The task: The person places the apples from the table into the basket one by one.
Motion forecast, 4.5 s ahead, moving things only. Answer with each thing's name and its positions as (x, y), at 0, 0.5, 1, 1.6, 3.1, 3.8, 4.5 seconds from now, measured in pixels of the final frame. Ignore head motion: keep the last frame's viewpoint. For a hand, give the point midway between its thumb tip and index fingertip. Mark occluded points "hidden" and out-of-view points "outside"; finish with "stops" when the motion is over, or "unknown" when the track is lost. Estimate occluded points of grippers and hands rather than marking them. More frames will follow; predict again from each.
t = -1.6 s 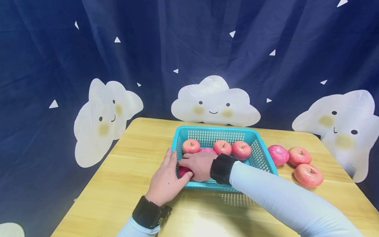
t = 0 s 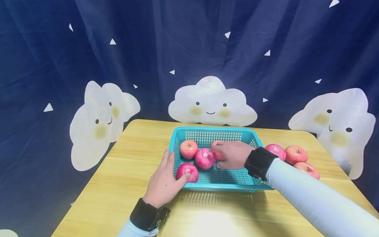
right hand: (213, 159) (231, 155) (245, 154) (268, 153) (294, 168) (298, 169) (292, 170)

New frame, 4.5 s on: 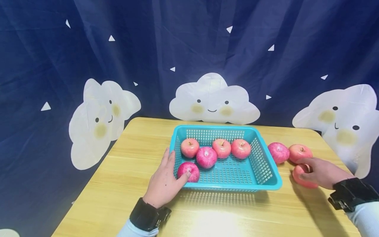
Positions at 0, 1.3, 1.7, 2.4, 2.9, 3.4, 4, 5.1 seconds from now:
large light red apple: (306, 176) (293, 163) (283, 159) (259, 162) (241, 170) (232, 172) (230, 173) (229, 174)
right hand: (296, 169) (285, 159) (275, 156) (252, 163) (235, 172) (226, 174) (224, 176) (224, 180)

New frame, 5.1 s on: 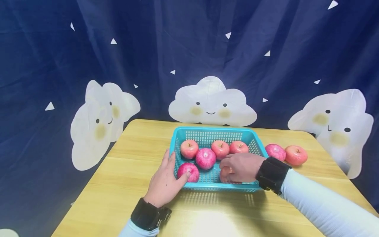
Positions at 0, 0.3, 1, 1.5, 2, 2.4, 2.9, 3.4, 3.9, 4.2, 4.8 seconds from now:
right hand: (224, 179) (226, 174) (247, 162) (265, 159) (268, 160) (271, 166) (277, 165) (270, 154) (269, 152) (269, 152) (267, 156)

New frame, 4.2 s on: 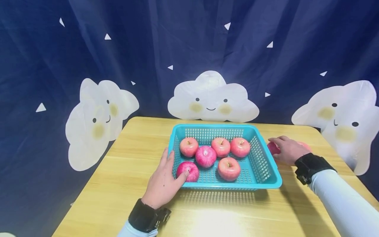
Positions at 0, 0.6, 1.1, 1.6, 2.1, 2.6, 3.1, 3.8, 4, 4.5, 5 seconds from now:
dark pink apple: (275, 148) (276, 151) (279, 154) (280, 150) (282, 149) (278, 149) (266, 157) (254, 168) (251, 170) (246, 172) (245, 171)
right hand: (271, 150) (269, 154) (273, 153) (275, 149) (276, 146) (271, 147) (258, 157) (245, 169) (243, 170) (238, 172) (239, 172)

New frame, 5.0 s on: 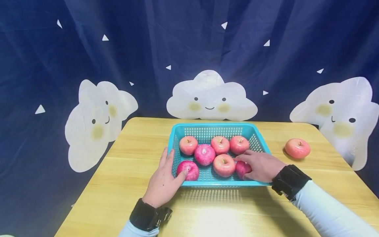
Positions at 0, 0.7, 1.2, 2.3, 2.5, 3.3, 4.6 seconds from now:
right hand: (239, 170) (237, 170) (242, 162) (247, 151) (247, 151) (246, 157) (271, 139)

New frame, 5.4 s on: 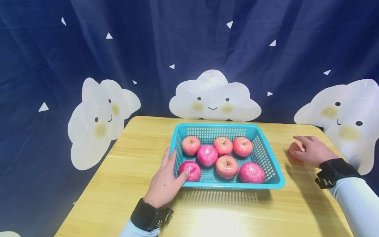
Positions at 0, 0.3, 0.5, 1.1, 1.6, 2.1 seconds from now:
light red apple: (298, 151) (298, 151) (298, 151) (296, 156) (288, 148) (262, 146)
right hand: (294, 146) (294, 149) (296, 149) (294, 154) (285, 145) (259, 146)

